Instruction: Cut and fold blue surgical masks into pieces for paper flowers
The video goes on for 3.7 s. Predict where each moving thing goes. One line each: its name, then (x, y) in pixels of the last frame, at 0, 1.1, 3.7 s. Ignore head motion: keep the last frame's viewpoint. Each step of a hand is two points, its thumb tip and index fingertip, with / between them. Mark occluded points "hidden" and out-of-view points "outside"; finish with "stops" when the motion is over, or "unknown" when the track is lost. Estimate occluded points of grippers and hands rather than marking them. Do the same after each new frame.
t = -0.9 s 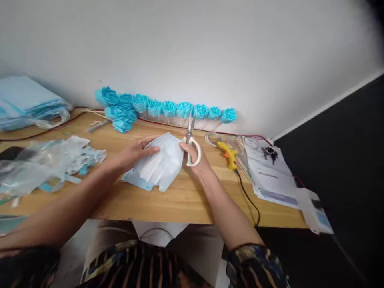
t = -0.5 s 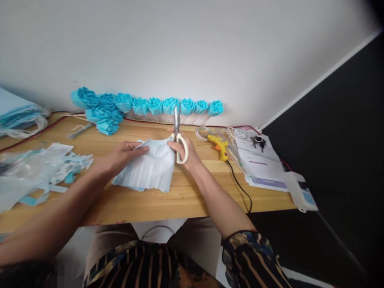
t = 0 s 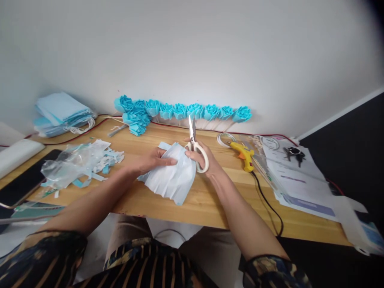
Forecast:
white-handled scissors: (194, 145) (204, 153) (201, 145)
pale blue-white pleated surgical mask: (172, 173) (184, 174) (182, 170)
left hand: (177, 163)/(175, 166) (231, 143)/(234, 138) (146, 93)/(148, 82)
right hand: (185, 153)/(184, 142) (196, 143)/(191, 138) (193, 148)/(191, 140)

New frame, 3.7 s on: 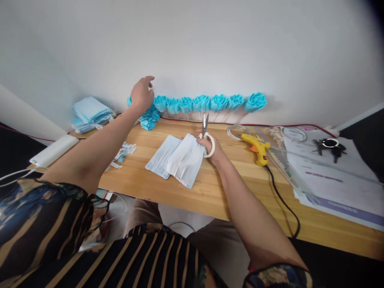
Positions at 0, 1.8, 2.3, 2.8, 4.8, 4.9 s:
left hand: (153, 89)/(155, 79) (130, 99)/(123, 73) unknown

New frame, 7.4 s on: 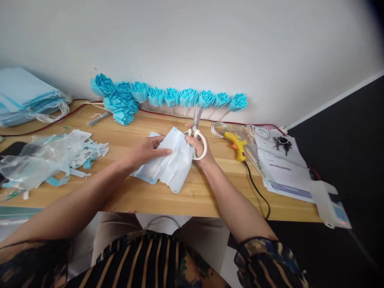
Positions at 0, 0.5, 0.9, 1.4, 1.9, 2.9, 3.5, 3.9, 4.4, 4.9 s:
white-handled scissors: (196, 134) (209, 127) (226, 124) (225, 125) (203, 128) (208, 129) (190, 146) (183, 161) stops
pale blue-white pleated surgical mask: (172, 160) (173, 154) (167, 152) (168, 153) (166, 151) (163, 143) (166, 140) (170, 146) (177, 143) (171, 157)
left hand: (176, 153)/(175, 145) (171, 146)/(169, 145) (171, 144)/(169, 143) (169, 143)/(169, 143) (169, 141)/(168, 143) (163, 135)/(164, 135) (161, 133)/(165, 127) (168, 139)/(174, 134) (164, 132)/(167, 142) (169, 140)/(165, 150)
right hand: (186, 136)/(185, 130) (208, 122)/(201, 122) (234, 116)/(227, 120) (233, 118)/(227, 117) (212, 119)/(206, 120) (204, 123)/(204, 120) (193, 138)/(196, 135) (181, 135)/(179, 138) (191, 130)/(194, 135) (183, 137)/(182, 129)

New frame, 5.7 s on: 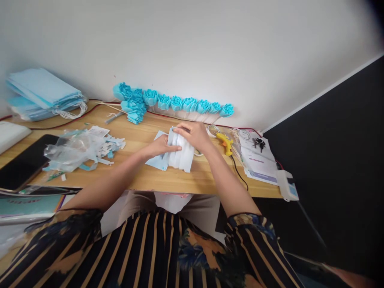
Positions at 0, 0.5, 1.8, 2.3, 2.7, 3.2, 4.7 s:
white-handled scissors: (199, 153) (199, 153) (199, 153) (199, 153) (199, 153) (197, 142) (191, 144)
pale blue-white pleated surgical mask: (181, 151) (168, 127) (162, 127) (163, 131) (164, 130) (159, 124) (165, 125)
left hand: (181, 147)/(179, 145) (169, 125)/(168, 123) (165, 126)/(162, 126) (165, 129)/(160, 132) (166, 128)/(165, 134) (160, 120)/(160, 119) (168, 127)/(167, 122)
right hand: (176, 126)/(177, 130) (181, 145)/(179, 140) (175, 155)/(170, 149) (170, 161)/(163, 157) (176, 154)/(171, 148) (197, 146)/(195, 140) (188, 144)/(182, 143)

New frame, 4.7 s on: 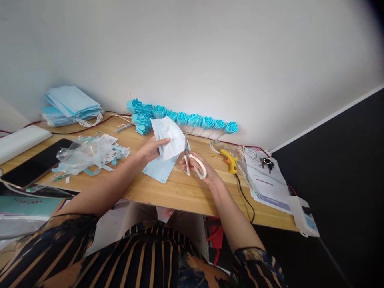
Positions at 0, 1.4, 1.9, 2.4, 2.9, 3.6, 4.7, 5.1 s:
pale blue-white pleated surgical mask: (169, 138) (169, 140) (164, 131) (176, 127) (178, 125) (174, 131) stops
left hand: (172, 140)/(172, 135) (174, 144)/(178, 140) (171, 145)/(173, 142) (184, 135)/(181, 135) (186, 139)/(181, 139) (186, 140)/(178, 142) stops

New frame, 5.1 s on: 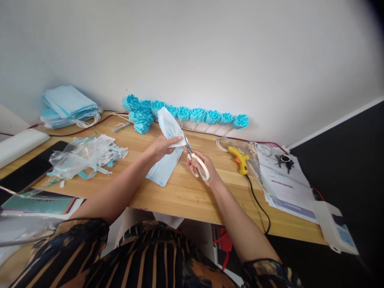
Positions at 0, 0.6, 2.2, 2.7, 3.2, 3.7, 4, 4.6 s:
left hand: (185, 138)/(178, 141) (184, 137)/(177, 141) (182, 136)/(182, 138) (179, 134)/(178, 132) (182, 137)/(181, 136) stops

